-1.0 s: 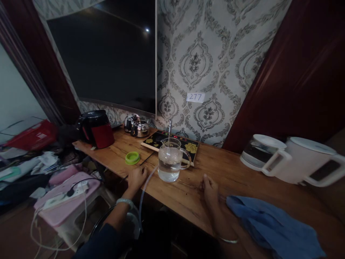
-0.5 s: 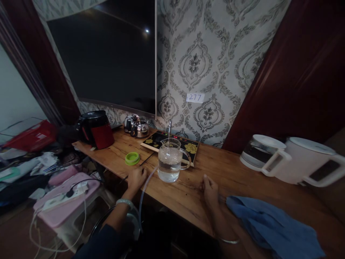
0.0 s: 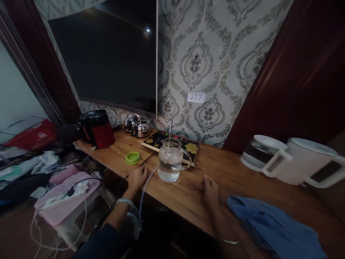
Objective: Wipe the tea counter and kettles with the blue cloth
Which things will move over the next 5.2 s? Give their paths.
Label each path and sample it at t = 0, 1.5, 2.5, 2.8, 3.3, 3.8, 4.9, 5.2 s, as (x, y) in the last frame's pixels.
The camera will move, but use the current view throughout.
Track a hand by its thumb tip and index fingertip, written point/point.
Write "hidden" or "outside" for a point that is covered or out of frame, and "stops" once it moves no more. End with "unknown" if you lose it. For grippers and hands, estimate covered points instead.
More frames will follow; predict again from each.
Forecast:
round green lid: (133, 158) (133, 158) (133, 158) (133, 158) (136, 163) (188, 186) (145, 173) (143, 169)
left hand: (145, 169)/(145, 173) (146, 169)/(145, 173) (132, 164)/(132, 161) (134, 163)/(133, 163) (131, 159)/(134, 162) (182, 179)/(185, 182) (151, 174)/(146, 163) (148, 170)/(143, 163)
right hand: (205, 174)/(202, 184) (205, 174)/(203, 184) (204, 177)/(203, 187) (203, 177)/(204, 188) (201, 181)/(200, 192) (195, 191)/(191, 184) (198, 184)/(192, 186) (197, 178)/(193, 184)

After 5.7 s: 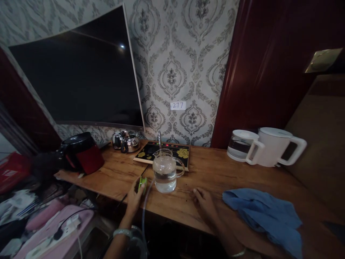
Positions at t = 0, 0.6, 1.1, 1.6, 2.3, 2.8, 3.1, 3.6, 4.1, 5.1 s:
left hand: (144, 183)/(141, 177) (141, 183)/(141, 178) (141, 183)/(142, 178) (141, 183)/(141, 178) (141, 183)/(142, 178) (143, 183)/(142, 178) (146, 184)/(141, 178) (148, 184)/(141, 178) (144, 190)/(141, 179) (144, 191)/(144, 181)

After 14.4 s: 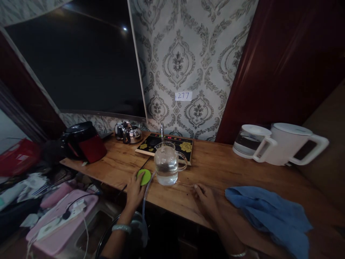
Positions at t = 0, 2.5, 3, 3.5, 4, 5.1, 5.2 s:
round green lid: (143, 176) (144, 176) (144, 176) (145, 177) (147, 175) (159, 164) (164, 161)
clear glass pitcher: (167, 165) (167, 165) (167, 165) (167, 165) (167, 165) (181, 176) (184, 177)
left hand: (144, 182)/(145, 173) (157, 136)/(158, 134) (143, 156)/(145, 149) (148, 184)/(147, 170) (150, 181)/(146, 170) (167, 170)/(162, 152) (171, 167)/(167, 149)
right hand: (194, 184)/(193, 191) (194, 187)/(192, 195) (194, 185)/(193, 194) (194, 184)/(193, 188) (183, 160)/(183, 158) (199, 170)/(195, 170) (201, 171)/(197, 171)

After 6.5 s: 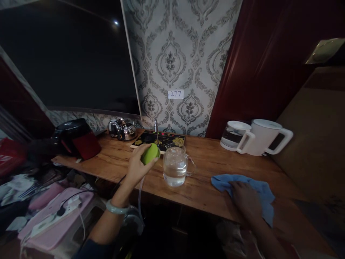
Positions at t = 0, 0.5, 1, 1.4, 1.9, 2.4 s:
round green lid: (150, 154) (177, 144) (179, 142) (178, 143) (179, 143) (179, 147)
left hand: (156, 158)/(152, 146) (181, 150)/(179, 137) (184, 149)/(182, 137) (183, 150)/(182, 137) (184, 149)/(182, 139) (191, 140)/(188, 136)

